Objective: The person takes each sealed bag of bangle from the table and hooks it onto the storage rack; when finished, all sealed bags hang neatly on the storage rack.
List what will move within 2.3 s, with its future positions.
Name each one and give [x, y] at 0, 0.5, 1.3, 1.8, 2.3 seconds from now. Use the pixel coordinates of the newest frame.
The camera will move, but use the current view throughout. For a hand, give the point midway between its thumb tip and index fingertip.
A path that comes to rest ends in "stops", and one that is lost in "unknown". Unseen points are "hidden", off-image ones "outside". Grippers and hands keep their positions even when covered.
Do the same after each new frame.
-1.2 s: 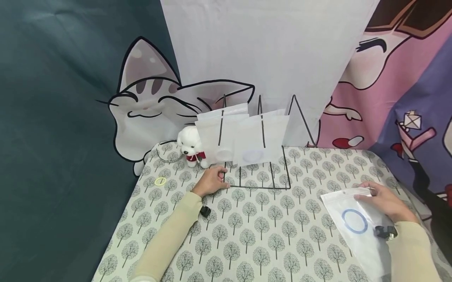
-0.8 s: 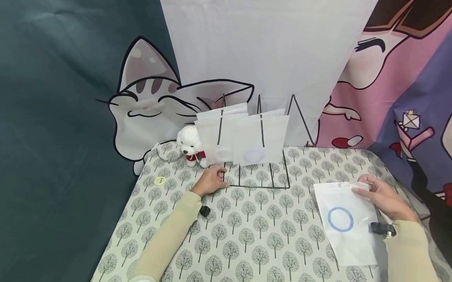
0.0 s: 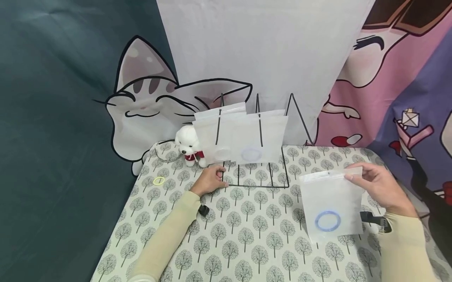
white sealed bag with blue bangle: [332, 204] [318, 177] [307, 161] [299, 150] hidden
right hand: [348, 175] [343, 163] [329, 145] [322, 132] unknown

